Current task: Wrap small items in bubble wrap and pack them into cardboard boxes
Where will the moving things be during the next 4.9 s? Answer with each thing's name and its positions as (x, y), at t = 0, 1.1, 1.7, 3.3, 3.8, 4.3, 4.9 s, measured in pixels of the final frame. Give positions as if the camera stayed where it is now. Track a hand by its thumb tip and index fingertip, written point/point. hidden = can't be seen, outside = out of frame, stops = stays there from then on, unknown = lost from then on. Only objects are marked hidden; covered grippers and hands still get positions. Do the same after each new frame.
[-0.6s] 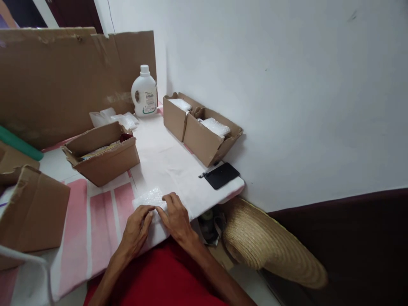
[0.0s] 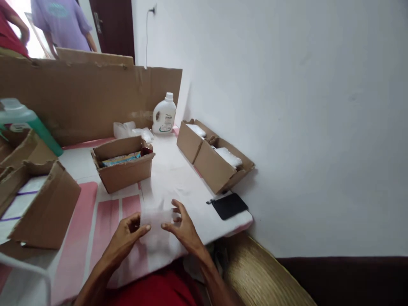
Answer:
bubble wrap sheet: (157, 221) (192, 158) stops
cardboard box with colorful snack packets: (124, 166) (119, 162) (136, 167) (204, 165) stops
cardboard box with white and purple packs: (35, 207) (35, 207) (35, 207) (35, 207) (76, 195) (99, 189) (115, 163)
bubble wrap sheet: hidden hidden hidden (118, 139) (124, 140) (127, 134) (129, 154)
left hand: (151, 223)/(152, 217) (100, 153)/(95, 149) (116, 183)/(107, 174) (149, 167)/(140, 149) unknown
right hand: (163, 221)/(169, 205) (137, 143)/(138, 141) (153, 171)/(158, 161) unknown

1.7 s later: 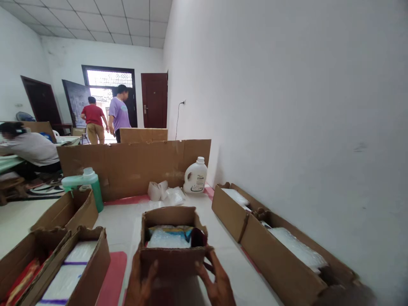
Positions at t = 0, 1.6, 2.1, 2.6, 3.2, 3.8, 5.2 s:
cardboard box with colorful snack packets: (172, 247) (261, 259) stops
cardboard box with white and purple packs: (75, 272) (75, 272) (105, 268) (124, 265) (145, 229) stops
bubble wrap sheet: hidden (156, 205) (159, 203) (163, 198) (169, 230) outside outside
left hand: (148, 264)/(139, 247) (185, 247)/(176, 221) unknown

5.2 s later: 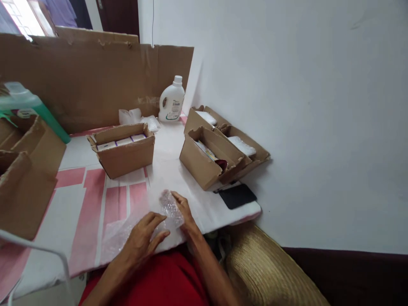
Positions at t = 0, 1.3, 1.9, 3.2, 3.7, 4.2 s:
bubble wrap sheet: (145, 224) (162, 195) stops
black smartphone: (238, 196) (246, 191) (236, 199) (247, 213) (241, 233) (242, 226)
left hand: (165, 229)/(168, 217) (240, 202)/(236, 188) (242, 210)/(230, 202) (250, 228)/(244, 194) (224, 231)/(215, 200) (236, 230)/(236, 201)
right hand: (169, 194)/(166, 194) (267, 207)/(263, 200) unknown

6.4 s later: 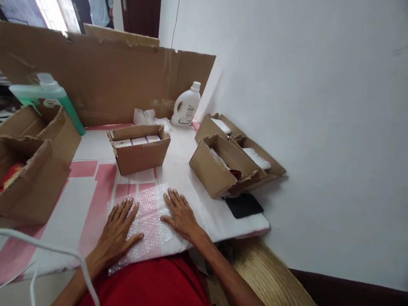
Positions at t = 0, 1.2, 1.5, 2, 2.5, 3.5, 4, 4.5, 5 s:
bubble wrap sheet: (145, 223) (144, 214) (143, 213) (144, 211) (146, 208) (148, 212) (151, 208) (155, 198) (162, 158)
left hand: (140, 235)/(137, 207) (118, 225)/(115, 223) (117, 221)/(111, 214) (127, 238)/(130, 227) (134, 233)/(136, 236) (143, 233)/(137, 214) (144, 215)/(145, 211) (152, 212)/(157, 200) (141, 177)/(143, 162)
right hand: (162, 217)/(165, 195) (177, 213)/(178, 219) (176, 213)/(180, 219) (148, 231)/(149, 223) (137, 230)/(136, 229) (165, 229)/(163, 223) (164, 215)/(163, 217) (160, 202)/(160, 193) (172, 159)/(169, 161)

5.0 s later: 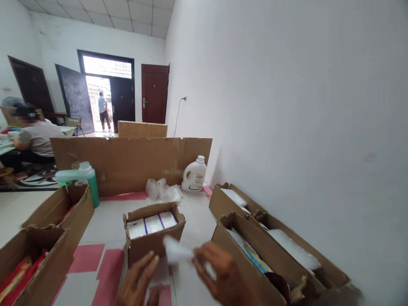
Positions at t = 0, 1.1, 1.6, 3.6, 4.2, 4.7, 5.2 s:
cardboard box with white and purple packs: (154, 233) (149, 232) (161, 229) (214, 208) stops
bubble wrap sheet: (178, 252) (212, 196) stops
cardboard box with red packets: (62, 212) (62, 212) hidden hidden (134, 224) (154, 231) (155, 237)
bubble wrap sheet: hidden hidden hidden (163, 202) (181, 187) (203, 229) outside
left hand: (154, 284)/(158, 261) (133, 264)/(121, 249) (148, 251)/(136, 240) unknown
right hand: (191, 261)/(189, 263) (179, 241)/(177, 228) (184, 261)/(198, 235) (176, 204)/(174, 203) (190, 188)/(188, 189) (238, 226)/(241, 233) outside

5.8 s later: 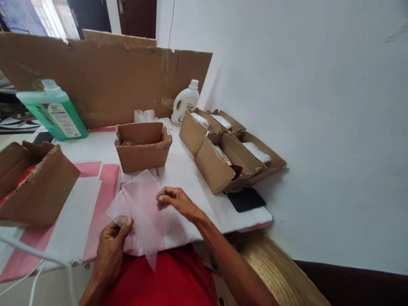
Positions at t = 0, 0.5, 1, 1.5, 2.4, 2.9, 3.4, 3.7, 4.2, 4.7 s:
bubble wrap sheet: (139, 214) (149, 215) (155, 218) (152, 231) (152, 213) (155, 211) (156, 208) (157, 213) (170, 210) (165, 206)
left hand: (133, 219)/(131, 230) (135, 242)/(133, 250) (142, 243)/(138, 211) (119, 248)/(130, 235) (130, 221)/(126, 218) (143, 229)/(152, 222) (133, 231)/(143, 227) (148, 241)/(152, 244) (177, 203)/(177, 200) (161, 210)/(158, 192)
right hand: (156, 198)/(156, 202) (137, 198)/(139, 189) (171, 229)/(173, 197) (182, 237)/(174, 225) (177, 216)/(178, 218) (160, 225)/(155, 220) (160, 223)/(159, 226) (159, 241)/(158, 229) (173, 220)/(171, 226) (179, 217)/(175, 221)

